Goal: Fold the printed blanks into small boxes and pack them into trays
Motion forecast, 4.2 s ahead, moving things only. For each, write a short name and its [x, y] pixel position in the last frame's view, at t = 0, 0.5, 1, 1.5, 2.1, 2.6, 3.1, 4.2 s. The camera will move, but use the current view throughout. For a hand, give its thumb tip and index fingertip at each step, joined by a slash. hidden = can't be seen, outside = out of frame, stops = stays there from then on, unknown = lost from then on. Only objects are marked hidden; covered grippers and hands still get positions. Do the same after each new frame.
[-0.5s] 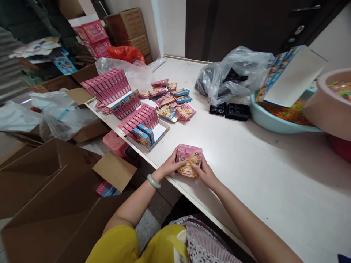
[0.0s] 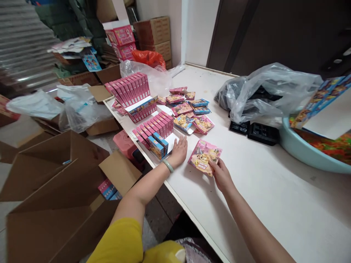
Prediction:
stack of pink boxes: [205, 157] [205, 135] [184, 105] [176, 130] [171, 132] [169, 135] [165, 138] [164, 138]
left hand: [183, 148]/[188, 141] [190, 153]/[191, 144] [205, 159]/[208, 154] [207, 165]/[210, 161] [207, 165]/[210, 162] [207, 166]/[209, 164] [206, 165]/[209, 163] [202, 150]/[203, 147]
right hand: [208, 158]/[210, 154] [207, 137]/[209, 134] [189, 104]/[192, 102] [179, 135]/[179, 124] [177, 138]/[177, 125] [176, 141]/[173, 128] [174, 143]/[167, 132] unknown

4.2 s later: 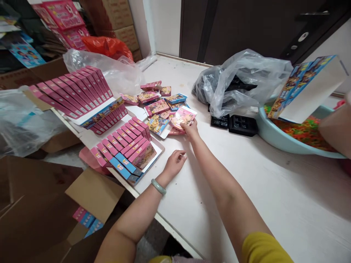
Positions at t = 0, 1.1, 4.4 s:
pink printed box: hidden [175, 100] [221, 130]
blue printed box: [159, 126] [148, 104] [186, 160]

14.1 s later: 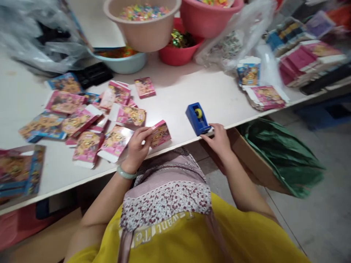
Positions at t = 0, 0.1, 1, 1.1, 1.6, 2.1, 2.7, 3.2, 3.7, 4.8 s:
pink printed box: [159, 134] [159, 137] [164, 136] [164, 136] [162, 135] [165, 136] [0, 126] [11, 121] stops
pink printed box: [88, 148] [88, 148] [88, 148] [88, 148] [88, 148] [88, 148] [88, 148] [80, 160] [151, 139] [160, 136]
left hand: [151, 137]/[154, 131] [153, 137]/[156, 132] [157, 136]/[156, 132] [158, 136]/[157, 133] [158, 138]/[167, 125] [160, 137]/[166, 127] outside [77, 152]/[70, 145] [154, 140]/[157, 130] [157, 135]/[160, 128]
right hand: [201, 134]/[207, 124] [201, 131]/[205, 124] [206, 133]/[206, 137] [196, 135]/[195, 138] [163, 130]/[160, 118] [162, 131]/[165, 113] [129, 160]/[124, 157] unknown

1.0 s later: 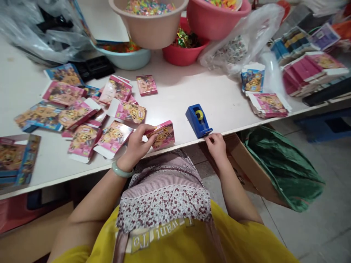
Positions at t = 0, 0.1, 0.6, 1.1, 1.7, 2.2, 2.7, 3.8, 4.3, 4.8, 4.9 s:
pink printed box: [162, 136] [163, 136] [162, 135] [167, 135] [3, 111] [14, 107] stops
pink printed box: [84, 141] [84, 141] [84, 141] [84, 141] [84, 141] [74, 154] [148, 138] [159, 135] outside hidden hidden
pink printed box: [78, 114] [78, 114] [78, 114] [78, 114] [78, 114] [78, 114] [78, 114] [78, 114] [78, 114] [113, 115] [153, 132]
left hand: [155, 135]/[155, 131] [156, 135]/[155, 131] [156, 137]/[166, 125] [158, 136]/[165, 127] outside [71, 145]/[66, 137] [152, 139]/[156, 129] [155, 134]/[159, 127] [50, 120]/[34, 122] [114, 124]/[101, 113] [144, 136]/[143, 127]
right hand: [205, 136]/[206, 140] [195, 138]/[194, 140] [162, 129]/[160, 117] [161, 131]/[166, 112] [124, 158]/[120, 154] unknown

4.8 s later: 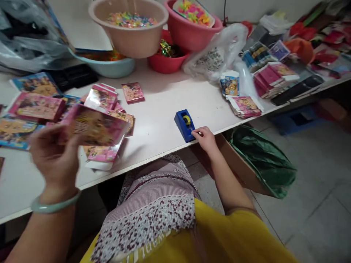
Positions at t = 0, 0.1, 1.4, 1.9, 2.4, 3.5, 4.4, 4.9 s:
pink printed box: [98, 127] [144, 141] [62, 118] outside stops
pink printed box: [104, 153] [104, 153] [104, 153] [104, 153] hidden [152, 144] outside outside
left hand: [99, 138]/[84, 127] [133, 146]/[132, 138] [12, 121]/[11, 115] [44, 137]/[40, 136] unknown
right hand: [192, 131]/[192, 132] [198, 131]/[196, 134] [160, 139]/[161, 129] [184, 134]/[185, 127] [191, 135]/[193, 135] [153, 137]/[150, 126] [144, 144]/[145, 140] unknown

